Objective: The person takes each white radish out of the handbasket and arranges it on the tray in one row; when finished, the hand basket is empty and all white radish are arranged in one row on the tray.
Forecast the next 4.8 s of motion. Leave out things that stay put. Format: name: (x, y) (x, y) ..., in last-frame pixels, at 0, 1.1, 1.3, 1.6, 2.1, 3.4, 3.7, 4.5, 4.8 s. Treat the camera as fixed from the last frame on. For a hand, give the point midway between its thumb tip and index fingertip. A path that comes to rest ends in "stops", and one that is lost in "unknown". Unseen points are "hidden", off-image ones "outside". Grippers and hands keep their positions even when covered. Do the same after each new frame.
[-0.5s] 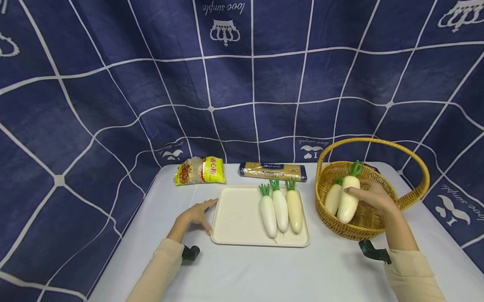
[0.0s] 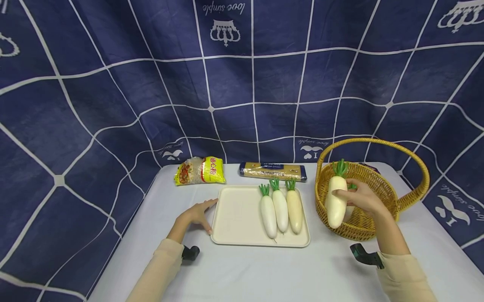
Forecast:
white radish with green top: (337, 200) (304, 202) (296, 201) (284, 202) (267, 203) (254, 214) stops
right hand: (341, 188) (304, 187) (296, 187) (284, 188) (265, 192) (249, 205) stops

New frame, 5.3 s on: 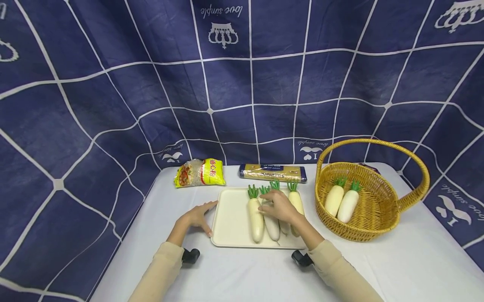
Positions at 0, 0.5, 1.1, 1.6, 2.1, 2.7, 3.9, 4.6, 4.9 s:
white radish with green top: (348, 206) (348, 206) (348, 206) (350, 207) (350, 208) (352, 209) (347, 194) (338, 199) (332, 204)
right hand: (257, 204) (297, 186) (340, 178) (347, 183) (348, 196) (347, 197) (347, 178) (338, 181) (331, 186)

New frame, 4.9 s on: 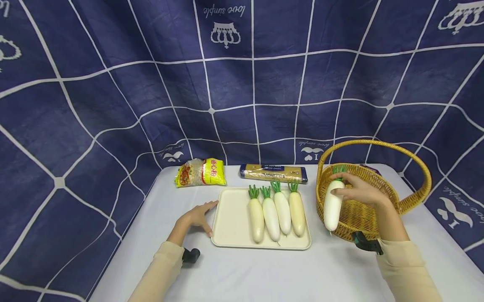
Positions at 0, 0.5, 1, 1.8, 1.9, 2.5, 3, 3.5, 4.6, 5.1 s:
white radish with green top: (334, 205) (323, 206) (305, 204) (271, 205) (267, 206) (248, 208) (241, 216) (237, 219) (245, 221) (241, 220)
right hand: (333, 187) (320, 188) (301, 185) (264, 188) (260, 189) (240, 193) (231, 203) (229, 212) (230, 218) (230, 216)

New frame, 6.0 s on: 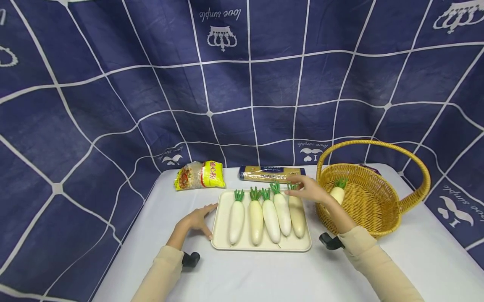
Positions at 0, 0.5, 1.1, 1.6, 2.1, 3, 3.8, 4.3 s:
right hand: (285, 188) (330, 180) (346, 177) (339, 185) (333, 192) (337, 186) (346, 178) (340, 183)

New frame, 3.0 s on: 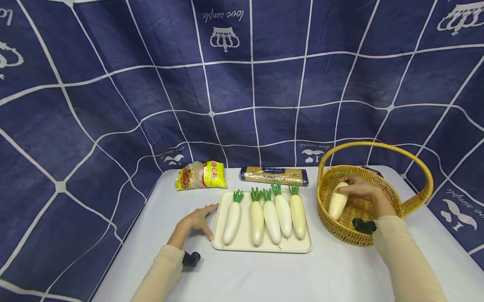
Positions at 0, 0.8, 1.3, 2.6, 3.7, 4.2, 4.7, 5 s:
white radish with green top: (339, 200) (344, 196) (336, 202) (285, 207) (239, 206) (227, 211) (227, 213) (226, 215)
right hand: (339, 188) (348, 180) (341, 185) (282, 190) (235, 191) (222, 196) (220, 200) (217, 202)

